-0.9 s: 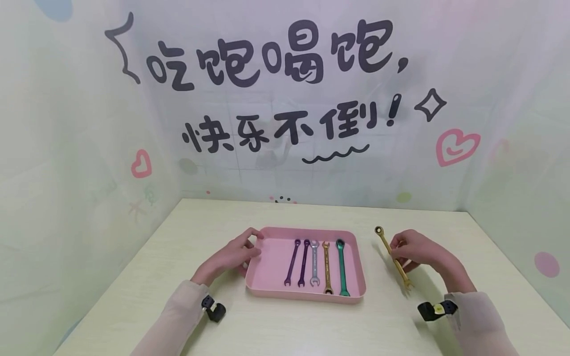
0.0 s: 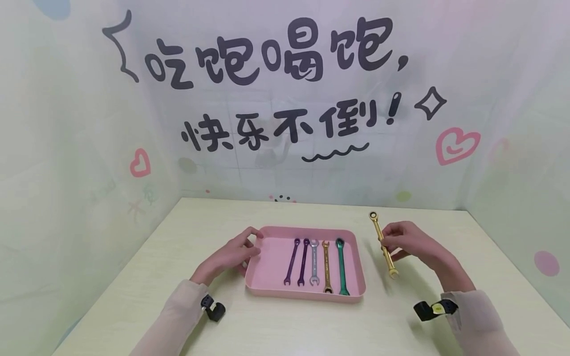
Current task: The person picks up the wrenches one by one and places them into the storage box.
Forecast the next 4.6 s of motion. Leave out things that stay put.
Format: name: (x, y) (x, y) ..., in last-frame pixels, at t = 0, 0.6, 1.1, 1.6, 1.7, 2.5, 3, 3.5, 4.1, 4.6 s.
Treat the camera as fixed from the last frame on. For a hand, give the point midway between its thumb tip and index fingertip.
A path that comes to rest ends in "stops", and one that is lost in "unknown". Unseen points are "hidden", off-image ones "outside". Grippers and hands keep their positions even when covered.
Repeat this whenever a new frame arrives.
gold ratcheting combination wrench: (384, 245) (366, 235) (344, 226) (323, 217) (316, 219) (291, 229) (282, 244) (281, 258) (282, 262) (279, 264)
right hand: (371, 242) (355, 232) (333, 224) (313, 216) (307, 217) (282, 229) (274, 241) (274, 254) stops

